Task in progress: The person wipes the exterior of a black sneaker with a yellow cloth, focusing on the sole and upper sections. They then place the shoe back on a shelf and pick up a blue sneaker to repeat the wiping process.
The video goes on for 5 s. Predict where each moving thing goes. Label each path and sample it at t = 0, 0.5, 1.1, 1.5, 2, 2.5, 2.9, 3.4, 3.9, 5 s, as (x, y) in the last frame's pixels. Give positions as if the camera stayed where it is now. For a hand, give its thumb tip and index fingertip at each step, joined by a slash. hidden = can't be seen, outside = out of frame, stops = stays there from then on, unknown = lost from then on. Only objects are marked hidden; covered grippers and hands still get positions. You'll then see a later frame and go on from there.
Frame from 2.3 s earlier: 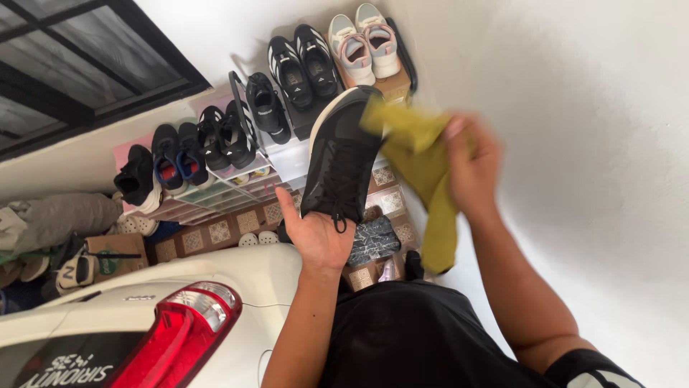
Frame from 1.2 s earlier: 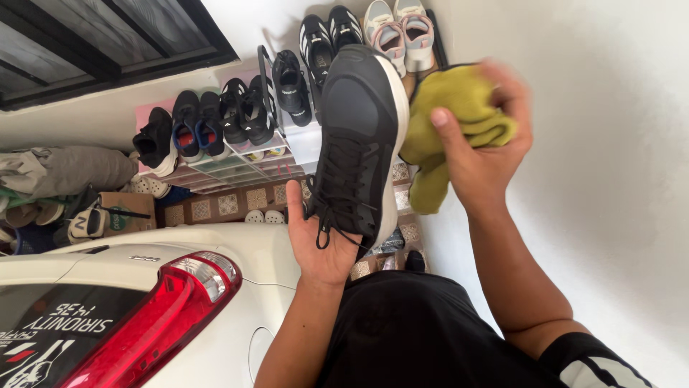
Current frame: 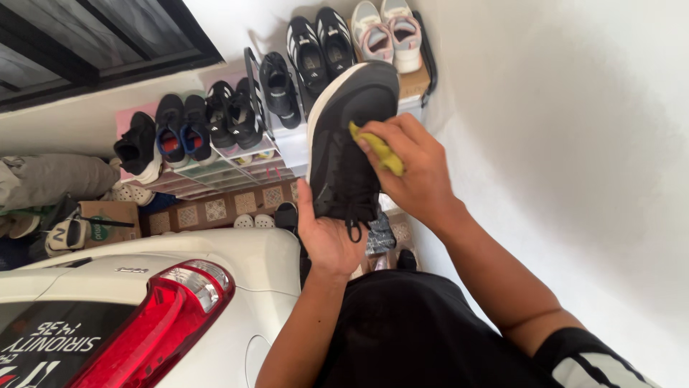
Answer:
yellow cloth: (379, 149) (375, 161) (389, 150) (366, 191) (351, 236) (367, 214) (383, 210) (380, 231) (410, 192) (390, 172)
black sneaker with white sole: (349, 142) (345, 160) (330, 176) (317, 191) (319, 188) (322, 195) (319, 191) (315, 177) (331, 155) (341, 149)
left hand: (300, 182)/(343, 156) (321, 187)/(354, 165) (353, 202)/(369, 206) (365, 208)/(368, 206) (380, 221)/(374, 194) (373, 216)/(370, 205) (371, 209)/(367, 197) (375, 205)/(362, 184) (388, 218)/(375, 171) (336, 183)/(369, 153)
right hand: (362, 144)/(365, 126) (361, 153)/(366, 136) (367, 147)/(371, 129) (360, 185)/(344, 167) (350, 237)/(319, 225) (357, 213)/(332, 192) (366, 206)/(341, 189) (366, 209)/(346, 202) (416, 167)/(407, 149) (376, 165)/(376, 146)

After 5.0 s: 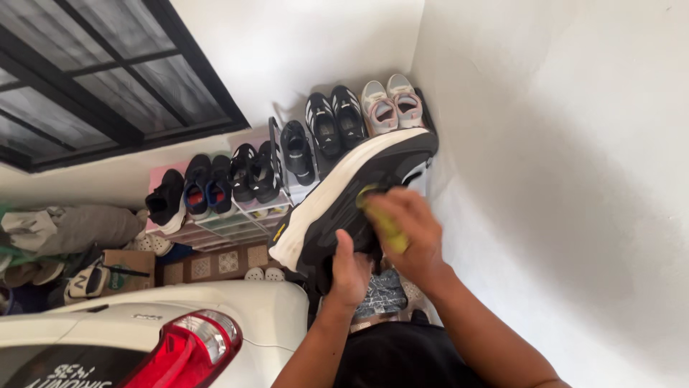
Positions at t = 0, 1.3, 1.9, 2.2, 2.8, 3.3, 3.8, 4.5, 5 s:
yellow cloth: (385, 222) (446, 187) (419, 199) (402, 214) (478, 178) (454, 196) (406, 242) (388, 250) (390, 235)
black sneaker with white sole: (344, 199) (350, 225) (348, 229) (347, 237) (353, 235) (369, 225) (372, 227) (353, 195) (349, 197)
left hand: (338, 230)/(369, 204) (350, 256)/(373, 242) (372, 248)/(381, 231) (376, 257)/(386, 242) (340, 262)/(362, 243) (327, 253)/(355, 230) (313, 238)/(364, 223) (316, 223)/(337, 208) (320, 226)/(336, 212)
right hand: (373, 215)/(373, 199) (442, 166)/(445, 152) (410, 181)/(410, 167) (389, 204)/(387, 188) (476, 165)/(481, 154) (449, 179)/(450, 161) (400, 198)/(403, 172) (364, 270)/(354, 239) (371, 260)/(363, 229)

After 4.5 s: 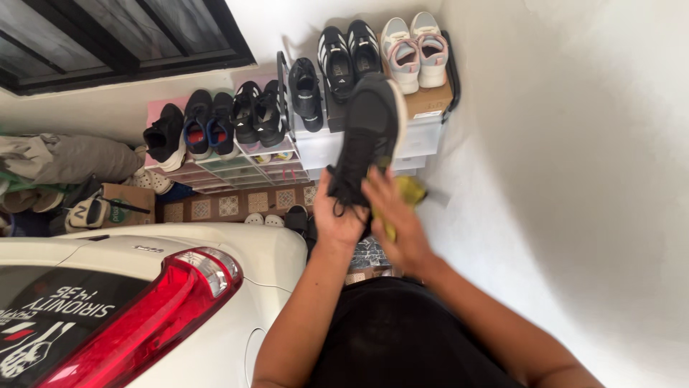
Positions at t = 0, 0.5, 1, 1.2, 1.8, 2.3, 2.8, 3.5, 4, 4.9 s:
yellow cloth: (403, 198) (407, 182) (384, 193) (381, 220) (425, 177) (428, 204) (417, 201) (230, 120) (205, 134) (195, 126)
black sneaker with white sole: (368, 140) (362, 143) (316, 139) (310, 164) (378, 242) (387, 233) (323, 178) (200, 82) (107, 111) (149, 124)
left hand: (326, 168)/(350, 153) (329, 173)/(348, 158) (322, 156)/(338, 139) (324, 166)/(349, 149) (369, 200)/(380, 201) (389, 228)/(375, 224) (313, 210)/(322, 202) (168, 109)/(161, 124) (94, 122)/(86, 124) (123, 105)/(108, 103)
right hand: (375, 217)/(367, 184) (384, 206)/(379, 174) (378, 212)/(391, 169) (414, 179)/(385, 176) (397, 185)/(379, 165) (376, 156)/(360, 145) (364, 146)/(356, 165) (195, 105)/(195, 86) (179, 129)/(181, 116) (179, 113)/(186, 111)

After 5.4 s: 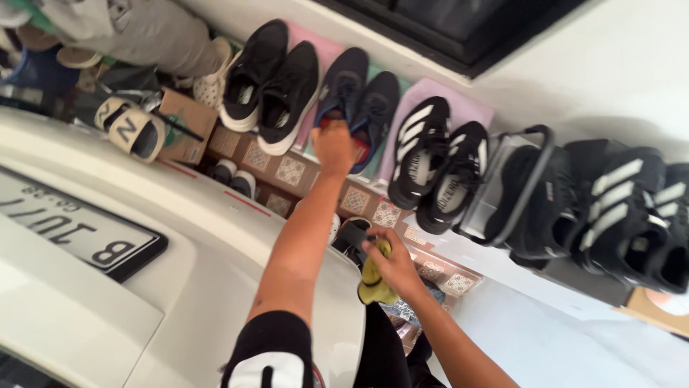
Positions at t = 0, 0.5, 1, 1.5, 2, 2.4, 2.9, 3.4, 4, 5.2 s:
yellow cloth: (376, 276) (449, 370) outside outside outside outside outside outside (434, 314) (456, 340)
black sneaker with white sole: (253, 73) (253, 73) (253, 73) (253, 73) (253, 73) (253, 73) (253, 73) (253, 73) (283, 62) (364, 92)
black sneaker with white sole: (289, 97) (289, 97) (289, 97) (289, 97) (289, 97) (289, 97) (289, 97) (289, 97) (319, 92) (394, 112)
blue sneaker with red insole: (340, 88) (361, 66) (615, 266) outside (529, 368) (560, 360) (583, 382) (431, 339) (417, 287) (435, 301)
blue sneaker with red insole: (372, 119) (414, 111) (688, 327) (665, 290) (674, 249) outside stops
left hand: (347, 142)/(344, 131) (396, 160)/(387, 145) outside outside outside outside outside (470, 350)/(468, 333) (299, 105)/(278, 88) (375, 137)/(367, 125)
right hand: (364, 244)/(369, 233) (446, 337)/(452, 318) outside outside outside outside outside (487, 379)/(484, 353) (427, 310)/(430, 296) (452, 331)/(456, 319)

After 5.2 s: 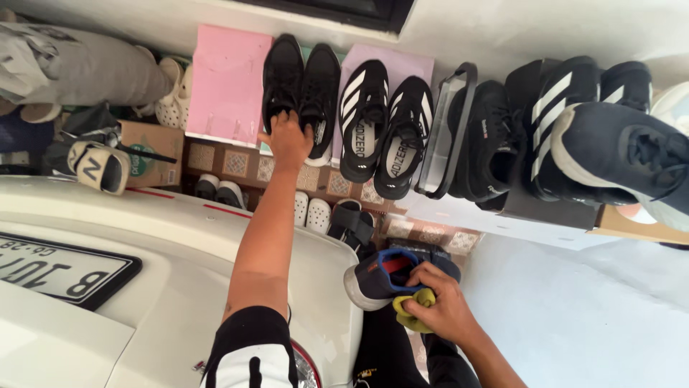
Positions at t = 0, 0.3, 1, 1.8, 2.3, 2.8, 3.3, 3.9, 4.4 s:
yellow cloth: (415, 310) (441, 325) outside outside outside outside outside outside outside
black sneaker with white sole: (282, 84) (288, 86) (305, 161) stops
black sneaker with white sole: (319, 95) (324, 102) (341, 163) stops
blue sneaker with red insole: (398, 275) (423, 288) outside outside outside outside outside outside outside
left hand: (305, 127)/(293, 117) (297, 130)/(293, 119) outside/(588, 367) outside outside outside outside outside outside
right hand: (408, 304)/(412, 290) (435, 319)/(438, 303) outside outside outside outside outside outside outside

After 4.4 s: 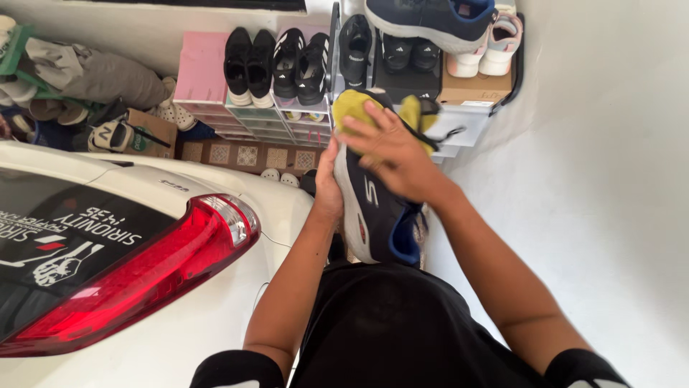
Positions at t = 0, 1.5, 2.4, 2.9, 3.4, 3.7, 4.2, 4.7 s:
yellow cloth: (371, 116) (400, 134) (480, 139) (382, 206) (383, 142) (368, 191) (388, 176) (422, 136)
blue sneaker with red insole: (375, 194) (352, 115) (359, 163) (377, 214) (375, 215) (370, 221) (378, 214) (387, 199)
left hand: (328, 140)/(359, 128) (315, 106)/(303, 99) (295, 147)/(325, 127) (331, 161)/(359, 156) (345, 118)/(363, 117) (350, 122)/(367, 126) (353, 115)/(371, 118) (374, 100)/(391, 106)
right hand: (369, 158)/(355, 142) (410, 131)/(421, 97) (477, 146)/(483, 128) (403, 206)/(388, 185) (396, 151)/(392, 141) (384, 194)/(373, 178) (405, 151)/(402, 131) (415, 133)/(414, 114)

